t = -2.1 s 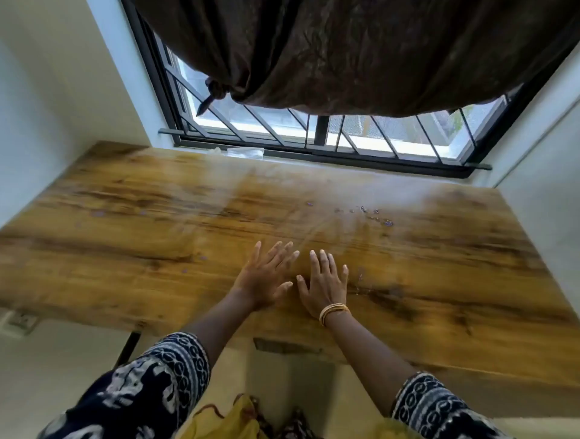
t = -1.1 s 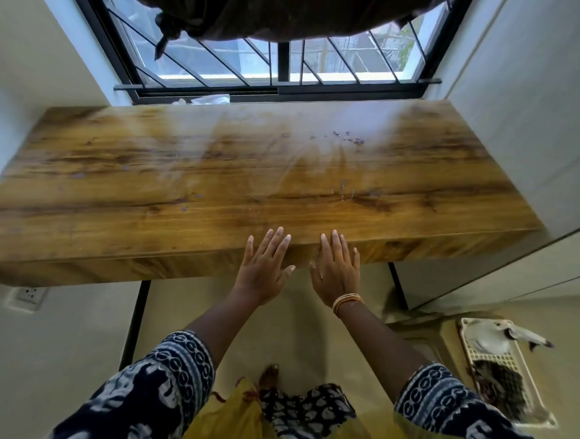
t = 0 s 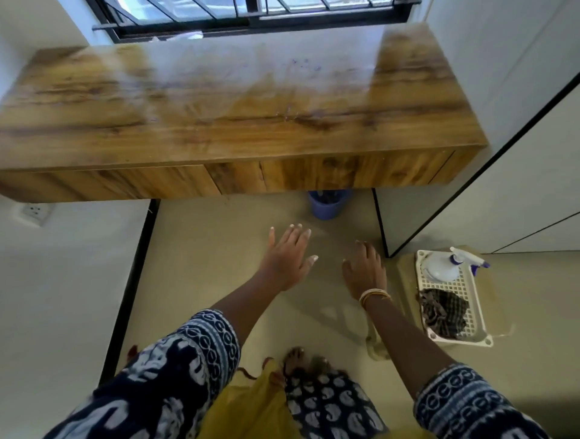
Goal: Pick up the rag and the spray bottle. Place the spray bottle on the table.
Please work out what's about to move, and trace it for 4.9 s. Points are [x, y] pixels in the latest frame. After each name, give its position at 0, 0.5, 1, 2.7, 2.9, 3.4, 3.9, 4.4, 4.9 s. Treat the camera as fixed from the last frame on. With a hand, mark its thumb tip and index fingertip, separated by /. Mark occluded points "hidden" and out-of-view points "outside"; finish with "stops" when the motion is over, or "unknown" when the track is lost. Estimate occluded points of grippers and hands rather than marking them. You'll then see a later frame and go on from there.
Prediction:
dark checkered rag: [444, 312] [444, 312] [442, 305] [355, 278] [353, 272] [324, 249] [209, 187] [151, 127] [123, 88]
white spray bottle with blue trigger: [449, 264] [449, 264] [449, 264] [451, 269] [427, 278] [393, 271] [296, 199] [243, 124] [193, 98]
left hand: [313, 256]/[304, 230] [362, 289]/[341, 269] [398, 293]/[376, 275] [365, 262]/[356, 267] [363, 259]/[358, 264] [327, 229]/[324, 237] [203, 162]/[211, 173] [136, 99]/[148, 115] [107, 62]/[124, 81]
right hand: [348, 265]/[359, 248] [391, 303]/[396, 289] [435, 316]/[449, 301] [449, 261]/[449, 263] [439, 264]/[438, 267] [382, 238]/[382, 242] [269, 164]/[276, 179] [196, 80]/[204, 92] [149, 42]/[156, 59]

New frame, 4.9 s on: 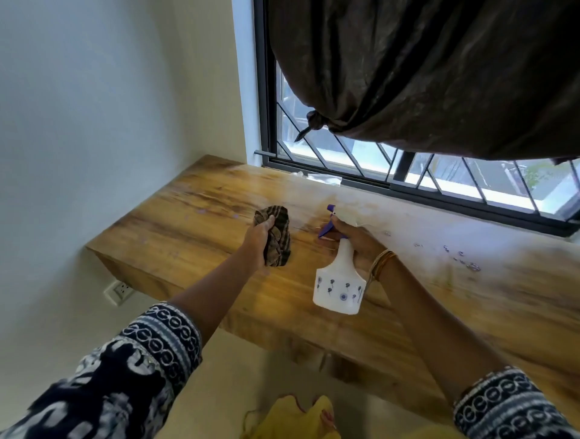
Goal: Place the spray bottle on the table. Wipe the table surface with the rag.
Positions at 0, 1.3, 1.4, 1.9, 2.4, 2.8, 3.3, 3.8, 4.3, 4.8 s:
dark checkered rag: [275, 236] [272, 203] [273, 203] [275, 204] [276, 205] [279, 206] [287, 209] [282, 217] [283, 225] [266, 231]
white spray bottle with blue trigger: [341, 272] [328, 257] [330, 257] [331, 255] [333, 255] [340, 253] [360, 230] [361, 240] stops
left hand: [277, 216]/[277, 228] [273, 190]/[279, 196] [274, 190]/[280, 195] [276, 189]/[283, 196] [278, 191]/[284, 198] [280, 190]/[287, 198] [288, 195]/[294, 203] [283, 202]/[289, 212] [283, 209]/[291, 222] [266, 220]/[267, 223]
right hand: [330, 220]/[322, 228] [304, 204]/[300, 213] [305, 203]/[300, 213] [310, 200]/[304, 202] [309, 199]/[307, 200] [320, 199]/[317, 199] [358, 193]/[358, 192] [341, 217]/[364, 211] [305, 217]/[304, 224] [263, 220]/[261, 224]

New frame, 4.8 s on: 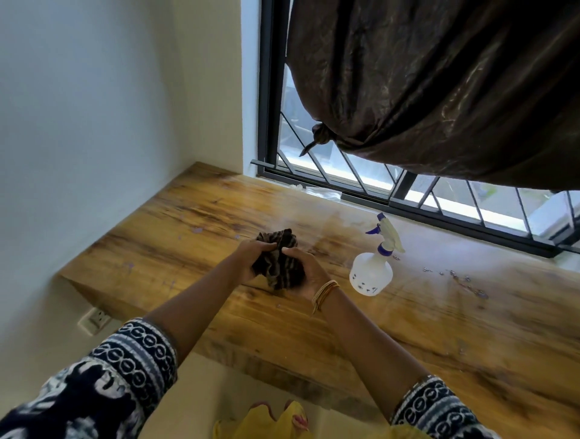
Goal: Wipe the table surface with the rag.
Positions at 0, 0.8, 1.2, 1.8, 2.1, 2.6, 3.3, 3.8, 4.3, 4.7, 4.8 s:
dark checkered rag: [278, 260] [256, 208] [237, 208] [249, 206] [253, 199] [260, 191] [208, 172] [204, 171] [246, 189] [189, 182] [196, 184]
left hand: [278, 247]/[277, 249] [180, 218]/[182, 219] [164, 217]/[163, 206] [165, 217]/[163, 205] stops
right hand: [279, 251]/[273, 252] [255, 199]/[264, 196] [228, 198]/[240, 188] [230, 207]/[240, 197] [231, 196]/[245, 189] [242, 191]/[253, 183] [197, 174]/[204, 165] [193, 172]/[201, 165] [231, 186]/[247, 181] [173, 189]/[181, 181] [183, 192]/[189, 183]

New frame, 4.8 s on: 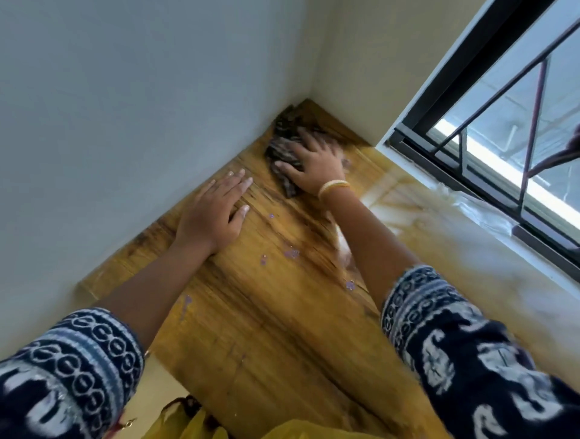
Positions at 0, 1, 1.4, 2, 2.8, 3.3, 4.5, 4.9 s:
dark checkered rag: [301, 151] [439, 228] [333, 178] [421, 227] [395, 239] [239, 224] [375, 246] [267, 235]
left hand: [244, 205]/[248, 177] [242, 205]/[246, 177] [243, 206]/[245, 177] [229, 218]/[226, 187] [188, 247]/[188, 215] stops
right hand: [279, 163]/[289, 143] [407, 212]/[433, 205] [300, 175]/[320, 159] [392, 214]/[415, 208] [365, 235]/[386, 221] [211, 256]/[224, 223] [346, 249]/[367, 229] [242, 262]/[247, 227]

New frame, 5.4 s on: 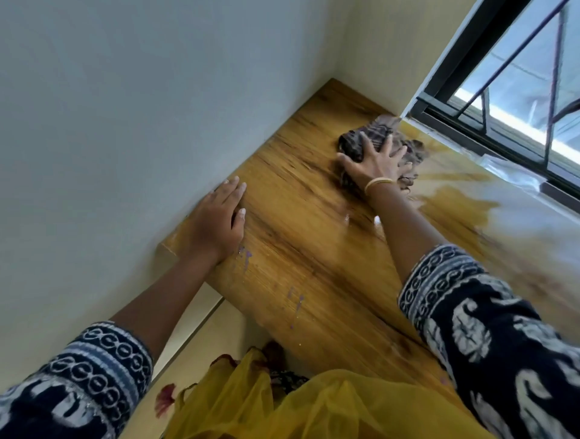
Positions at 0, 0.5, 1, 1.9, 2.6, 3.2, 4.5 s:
dark checkered rag: [379, 154] [338, 147] [235, 221] [265, 293] [275, 296] [379, 230] [358, 163]
left hand: [240, 210]/[242, 184] [215, 241]/[213, 215] [191, 277]/[184, 244] [172, 292]/[170, 261] [206, 292]/[206, 262] [272, 268]/[272, 238] [267, 224]/[265, 197]
right hand: [338, 156]/[360, 138] [322, 154]/[330, 135] [225, 256]/[210, 227] [269, 333]/[244, 302] [271, 342]/[254, 303] [353, 250]/[358, 222] [354, 176]/[359, 154]

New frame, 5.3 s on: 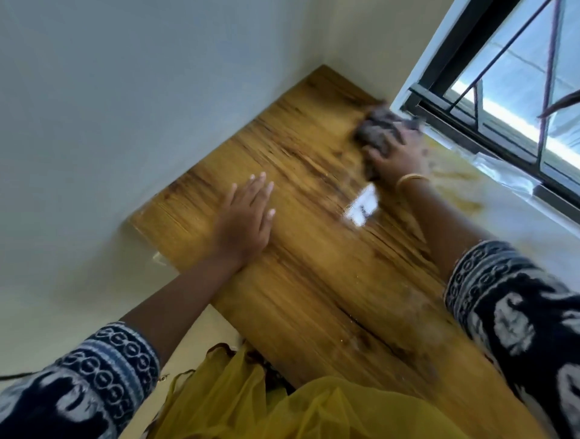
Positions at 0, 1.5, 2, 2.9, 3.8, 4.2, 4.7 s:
dark checkered rag: [387, 140] [424, 216] [387, 252] [307, 352] [279, 284] [280, 246] [435, 312]
left hand: [275, 209]/[272, 183] [314, 219]/[321, 191] [313, 219]/[321, 192] [252, 273]/[248, 241] [166, 286]/[158, 243] [169, 283]/[164, 246] [297, 320]/[299, 280]
right hand: [376, 150]/[390, 135] [400, 229]/[421, 205] [351, 297]/[354, 253] [298, 404]/[280, 358] [279, 298]/[280, 257] [242, 273]/[255, 237] [412, 319]/[424, 283]

